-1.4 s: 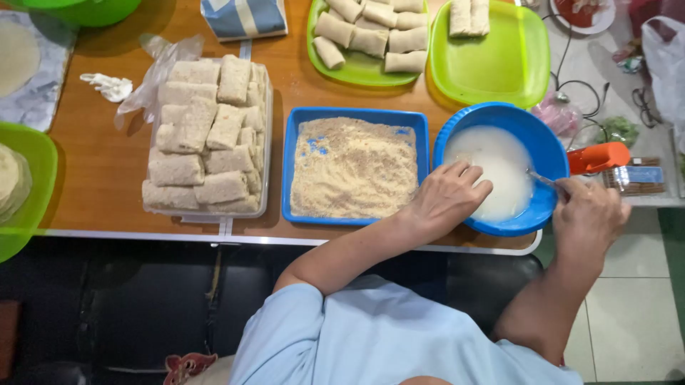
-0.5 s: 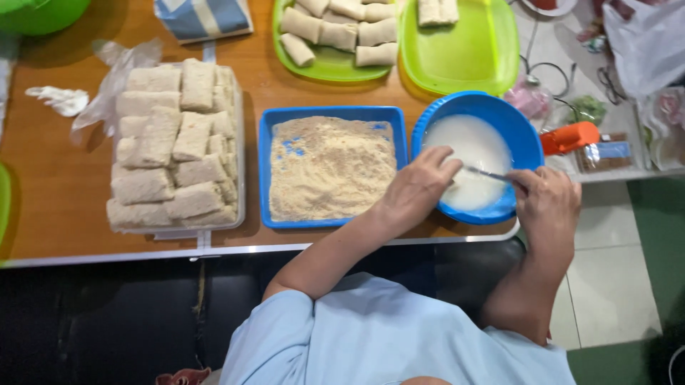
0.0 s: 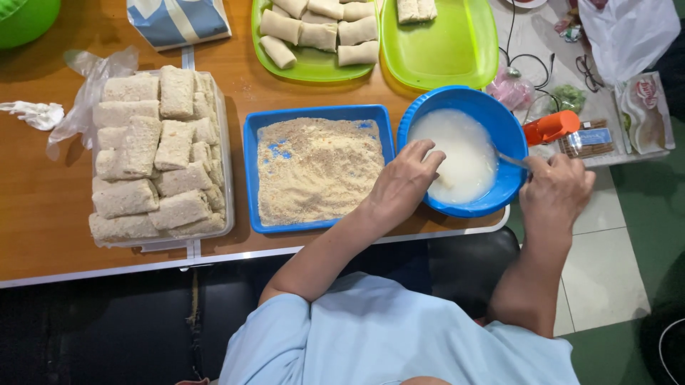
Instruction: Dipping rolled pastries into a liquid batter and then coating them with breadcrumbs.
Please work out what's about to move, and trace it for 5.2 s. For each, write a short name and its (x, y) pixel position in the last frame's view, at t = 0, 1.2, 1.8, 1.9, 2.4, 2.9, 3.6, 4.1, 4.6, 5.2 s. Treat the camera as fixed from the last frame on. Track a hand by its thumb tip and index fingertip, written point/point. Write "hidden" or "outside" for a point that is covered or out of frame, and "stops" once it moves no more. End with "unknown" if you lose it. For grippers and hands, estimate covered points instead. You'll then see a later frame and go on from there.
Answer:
metal fork: (512, 160) (484, 167) (484, 159) (481, 164) (463, 173) (471, 181) (502, 173) (502, 159) (484, 161) (476, 165)
rolled pastry: (440, 176) (441, 174) (441, 174) (441, 174) (429, 170) (436, 182) (448, 190) (448, 181) (461, 153) (470, 155)
left hand: (433, 175)/(439, 158) (415, 159)/(429, 145) (409, 129)/(412, 124) (410, 124)/(411, 123) (428, 134)/(430, 133) (432, 170)/(429, 165) (445, 183)/(447, 178) (451, 184)/(441, 176) (451, 154)/(456, 151) (463, 156)/(471, 156)
right hand: (537, 171)/(527, 166) (505, 173)/(501, 173) (503, 166)/(501, 166) (499, 168)/(497, 168) (481, 175)/(477, 170) (488, 185)/(487, 179) (523, 180)/(525, 180) (523, 169)/(523, 166) (483, 166)/(486, 164) (469, 173)/(492, 133)

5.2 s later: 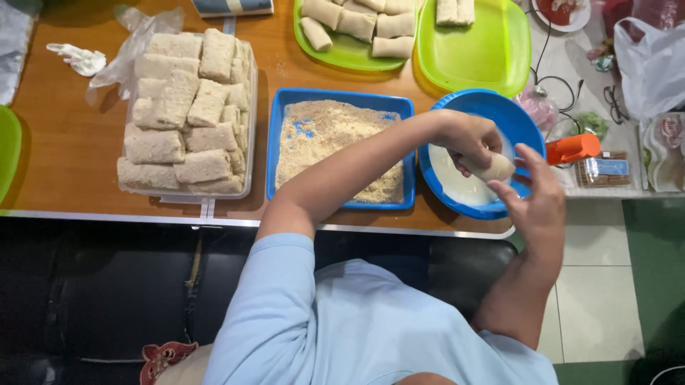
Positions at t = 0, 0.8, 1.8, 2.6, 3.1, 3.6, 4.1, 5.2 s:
metal fork: (499, 175) (480, 178) stops
rolled pastry: (492, 166) (508, 161) (505, 165) (505, 163) (510, 160) (510, 160) (509, 160) (502, 156)
left hand: (485, 166)/(492, 168) (494, 175)/(505, 153) (492, 164)/(511, 144) (489, 163)/(514, 142) (501, 154)/(512, 137) (500, 159)/(512, 139) (502, 159)/(510, 139) (502, 148)/(509, 135)
right hand: (489, 182)/(518, 146) (499, 175)/(516, 152) (488, 175)/(495, 162) (491, 172)/(496, 159) (487, 173)/(502, 153) (493, 169)/(504, 152) (493, 168)/(503, 149) (497, 166)/(499, 148)

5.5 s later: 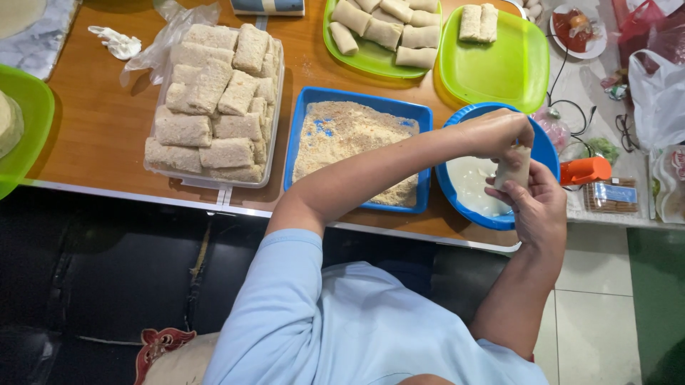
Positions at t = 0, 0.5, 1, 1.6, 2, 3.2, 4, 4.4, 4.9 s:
left hand: (515, 165)/(525, 149) (513, 166)/(527, 151) (508, 168)/(524, 148) (514, 166)/(522, 150) (516, 158)/(523, 147) (512, 159)/(520, 143) (519, 155)/(519, 146) (511, 155)/(516, 145) (505, 153)/(514, 144)
right hand: (506, 180)/(513, 157) (502, 184)/(507, 164) (498, 181)/(508, 162) (510, 173)/(510, 160) (507, 175)/(513, 156) (509, 172)/(512, 154) (519, 168)/(516, 153) (507, 174)/(515, 153) (511, 170)/(526, 151)

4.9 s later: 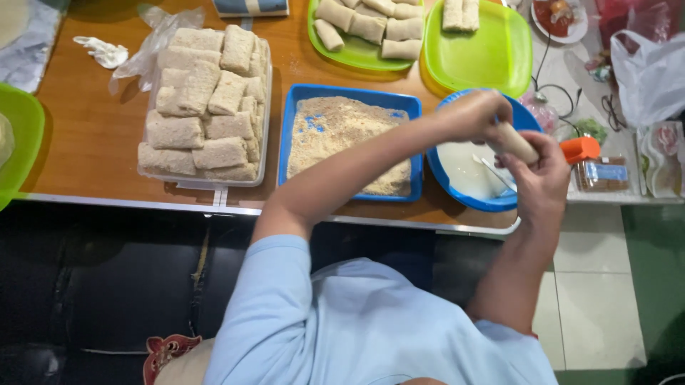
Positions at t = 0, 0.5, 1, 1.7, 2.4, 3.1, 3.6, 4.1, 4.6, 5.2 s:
rolled pastry: (514, 142) (368, 141) (358, 158) (358, 157) (357, 169) (364, 160) (364, 160) (365, 163) (361, 170) (364, 160)
left hand: (498, 138)/(507, 128) (353, 142)/(357, 129) (349, 152)/(343, 141) (350, 116)/(354, 109) (345, 177)/(355, 149) (344, 200)/(337, 143) (322, 167)/(324, 152) (351, 175)/(359, 144) (355, 192)/(356, 157) (341, 189)/(340, 139)
right hand: (505, 155)/(519, 134) (371, 152)/(376, 131) (378, 146)/(379, 136) (354, 123)/(360, 122) (360, 183)/(364, 149) (372, 195)/(395, 146) (396, 164)/(396, 159) (375, 169)/(373, 145) (364, 186)/(368, 159) (371, 196)/(386, 146)

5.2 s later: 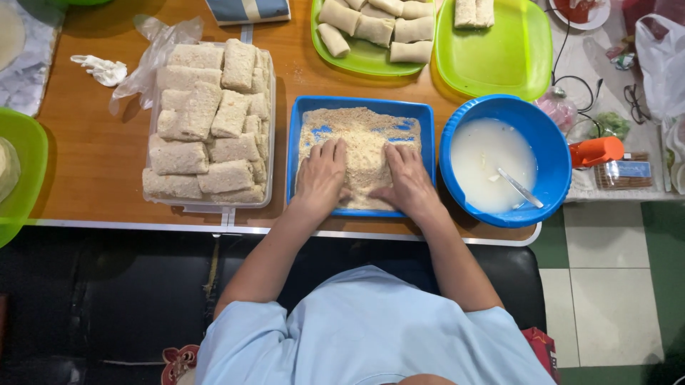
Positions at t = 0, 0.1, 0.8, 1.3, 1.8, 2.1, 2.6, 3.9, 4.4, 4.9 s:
left hand: (342, 191)/(338, 140) (330, 174)/(333, 150) (345, 170)/(350, 141) (346, 167)/(347, 149) (357, 153)/(361, 141) (358, 152)/(362, 144) (357, 172)/(357, 151) (354, 163)/(357, 152) (364, 174)/(364, 158) (361, 181)/(357, 163)
right hand: (373, 197)/(387, 145) (383, 185)/(390, 151) (363, 174)/(368, 141) (365, 185)/(365, 141) (377, 166)/(375, 142) (375, 173)/(374, 149) (380, 188)/(388, 143) (370, 178)/(377, 146) (367, 185)/(374, 158) (367, 190)/(372, 160)

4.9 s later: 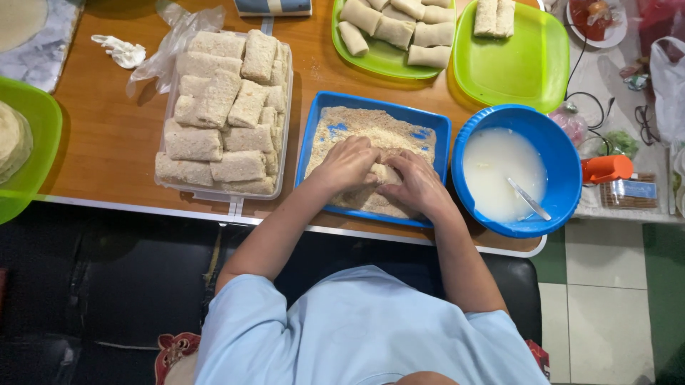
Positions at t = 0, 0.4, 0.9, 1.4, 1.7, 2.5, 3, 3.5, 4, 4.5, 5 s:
rolled pastry: (383, 173) (381, 176) (383, 170) (391, 152) (391, 145) (393, 133) (374, 135) (382, 138) (390, 142) (393, 148) (393, 150)
left hand: (374, 182)/(370, 163) (376, 186)/(374, 165) (377, 185)/(375, 161) (384, 161)/(387, 137) (385, 153)/(389, 135) (380, 135)/(372, 108) (362, 135)/(377, 134) (370, 132)/(373, 111) (386, 144)/(388, 120) (389, 153)/(392, 131) (387, 153)/(391, 133)
right hand: (379, 191)/(386, 161) (379, 192)/(382, 165) (382, 189)/(387, 162) (383, 174)/(392, 145) (389, 160)/(391, 137) (391, 145)/(392, 125) (377, 161)/(382, 133) (401, 164)/(403, 159) (392, 163)/(399, 132) (400, 157)/(400, 136) (398, 159)/(399, 137)

